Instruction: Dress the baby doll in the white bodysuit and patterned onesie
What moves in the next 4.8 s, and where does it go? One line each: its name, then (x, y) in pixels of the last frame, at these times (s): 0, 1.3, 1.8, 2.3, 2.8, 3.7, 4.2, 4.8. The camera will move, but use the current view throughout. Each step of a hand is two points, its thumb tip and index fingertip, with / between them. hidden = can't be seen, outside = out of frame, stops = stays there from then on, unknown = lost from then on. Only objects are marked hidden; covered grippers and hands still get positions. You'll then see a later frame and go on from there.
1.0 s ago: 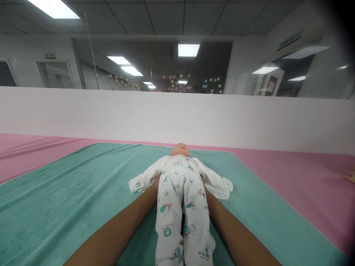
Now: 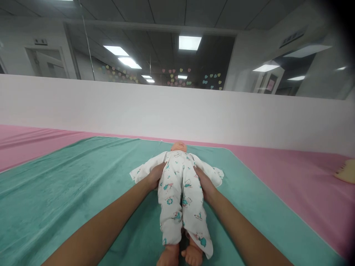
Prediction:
left hand: (170, 162)/(174, 167) (168, 262)/(175, 248) (157, 252)/(168, 241) (149, 255)/(165, 231) unknown
right hand: (195, 169)/(193, 164) outside/(183, 264) outside/(177, 256) (167, 265)/(173, 256) (182, 264)/(182, 260) (173, 261)/(165, 246) (170, 256)/(171, 250) outside

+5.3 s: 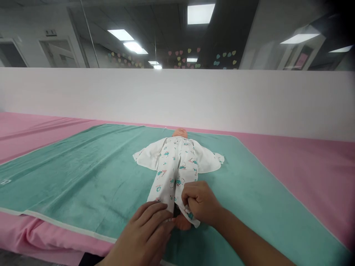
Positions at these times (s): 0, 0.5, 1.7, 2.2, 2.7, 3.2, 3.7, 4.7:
left hand: (166, 232)/(176, 227) (188, 225)/(186, 223) (183, 209)/(191, 209) (178, 216)/(183, 220) (168, 224)/(176, 225) (175, 229)/(177, 235) (180, 219)/(183, 228) (178, 236)/(181, 246)
right hand: (191, 200)/(188, 209) (199, 231)/(201, 223) (195, 230)/(196, 215) (197, 229)/(198, 226) (189, 226)/(188, 224) (187, 222)/(188, 219) (193, 213)/(192, 209) (210, 245)/(212, 248)

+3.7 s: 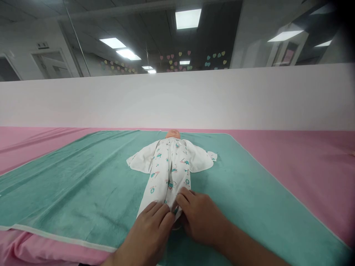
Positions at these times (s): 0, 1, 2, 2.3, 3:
left hand: (168, 220)/(171, 229) (165, 237)/(169, 247) (160, 147)/(155, 155) (158, 149)/(155, 157) (153, 150)/(151, 157)
right hand: (183, 213)/(181, 209) (197, 243)/(198, 246) (194, 172)/(191, 166) (186, 152)/(186, 153) (164, 139)/(168, 139)

